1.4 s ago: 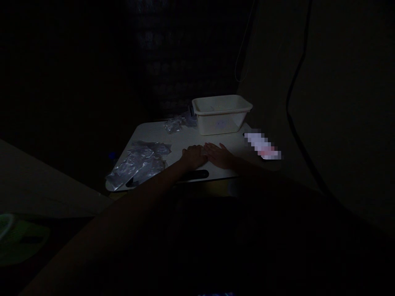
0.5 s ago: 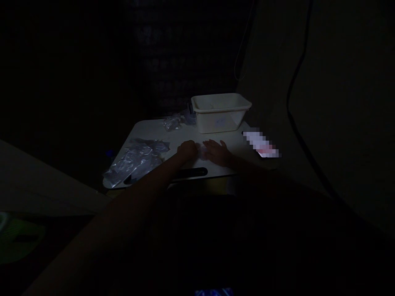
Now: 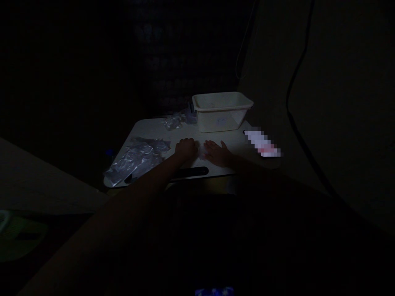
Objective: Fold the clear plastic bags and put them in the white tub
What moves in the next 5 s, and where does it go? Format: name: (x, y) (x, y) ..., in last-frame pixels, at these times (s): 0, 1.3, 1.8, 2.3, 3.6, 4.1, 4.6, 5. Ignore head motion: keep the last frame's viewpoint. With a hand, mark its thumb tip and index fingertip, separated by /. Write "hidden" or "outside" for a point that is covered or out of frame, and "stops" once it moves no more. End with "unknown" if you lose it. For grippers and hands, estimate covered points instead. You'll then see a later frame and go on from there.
clear plastic bag: (201, 150) (202, 151) (204, 146) (205, 141) stops
left hand: (196, 148)/(193, 147) (193, 144)/(194, 144) (196, 144)/(196, 145) (201, 143)/(199, 142) (199, 138)/(197, 141) (198, 140)/(197, 141) (200, 139)/(198, 137) (197, 134)/(195, 138)
right hand: (204, 156)/(203, 146) (204, 145)/(204, 145) (206, 137)/(203, 138) (207, 138)/(209, 137) (210, 135)/(211, 134) (209, 134)/(213, 134) (209, 137)/(210, 135) (207, 136)/(209, 136)

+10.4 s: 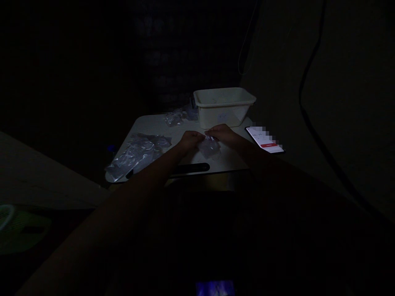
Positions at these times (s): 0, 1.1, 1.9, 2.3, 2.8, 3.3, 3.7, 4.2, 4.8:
clear plastic bag: (209, 146) (212, 142) (213, 142) (210, 144) (208, 146) (206, 143) (205, 142) (203, 140) (211, 138)
left hand: (205, 138)/(204, 141) (203, 138)/(204, 139) (202, 137)/(202, 139) (204, 137)/(202, 141) (203, 136)/(204, 138) (201, 134)/(200, 136) (199, 132)/(198, 135) (197, 132)/(196, 134) (201, 134)/(200, 136)
right hand: (206, 133)/(210, 137) (212, 130)/(216, 134) (212, 130)/(215, 133) (206, 133)/(208, 135) (206, 136)/(207, 138) (206, 137)/(209, 139) (207, 137)/(210, 139) (208, 135)/(209, 137) (212, 127)/(214, 130)

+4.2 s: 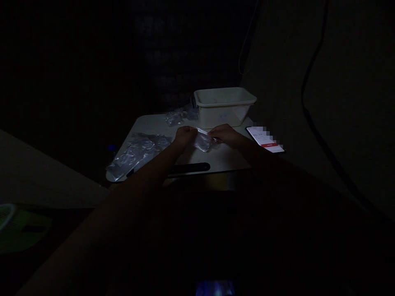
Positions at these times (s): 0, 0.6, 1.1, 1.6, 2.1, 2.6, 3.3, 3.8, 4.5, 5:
clear plastic bag: (204, 140) (211, 138) (209, 142) (210, 144) (207, 141) (205, 140) (209, 140) (206, 143) (204, 140) (205, 130)
left hand: (197, 131)/(196, 133) (202, 134)/(200, 135) (202, 136)/(203, 138) (207, 139)/(204, 142) (206, 137)/(204, 139) (202, 135)/(200, 138) (204, 136)/(202, 139) (204, 137)/(202, 137) (200, 133)/(198, 134) (198, 124)/(196, 128)
right hand: (208, 135)/(210, 137) (213, 127)/(214, 129) (208, 134)/(210, 135) (207, 134)/(209, 135) (207, 137)/(210, 136) (207, 136)/(210, 136) (210, 132)/(212, 133) (209, 134)/(211, 135) (208, 136)/(209, 137) (212, 128)/(215, 129)

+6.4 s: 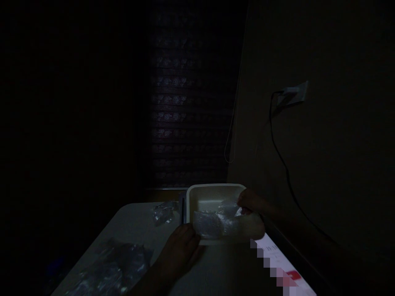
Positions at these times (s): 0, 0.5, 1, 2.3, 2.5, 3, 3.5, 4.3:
clear plastic bag: (230, 209) (228, 214) (226, 220) hidden hidden hidden hidden hidden
white plastic tub: (222, 215) (219, 213) (219, 210) stops
clear plastic bag: (165, 214) (165, 214) (165, 214) (165, 214) (165, 214) (164, 212) (180, 237) (202, 274)
left hand: (199, 246)/(201, 243) (198, 244)/(202, 240) (199, 239)/(201, 236) (153, 239)/(155, 237) (176, 227)/(176, 228) (185, 215)/(184, 213) (180, 246)/(181, 246) (187, 256)/(189, 264)

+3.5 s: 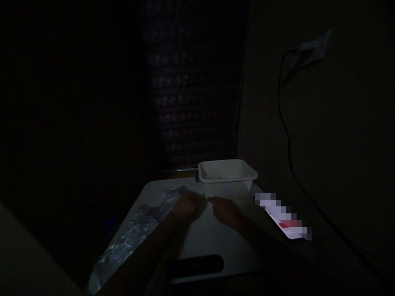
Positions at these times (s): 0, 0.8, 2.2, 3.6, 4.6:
white plastic tub: (227, 178) (227, 178) (225, 177) (237, 170) (234, 174)
clear plastic bag: (196, 201) (216, 227) (209, 227) (215, 221) (218, 231)
left hand: (197, 208)/(198, 208) (203, 213)/(206, 219) (202, 217)/(204, 213) (211, 197)/(208, 201) (213, 222)/(214, 215)
right hand: (215, 209)/(206, 201) (219, 203)/(215, 205) (231, 183)/(227, 178) (240, 173)/(237, 174) (221, 211)/(218, 213)

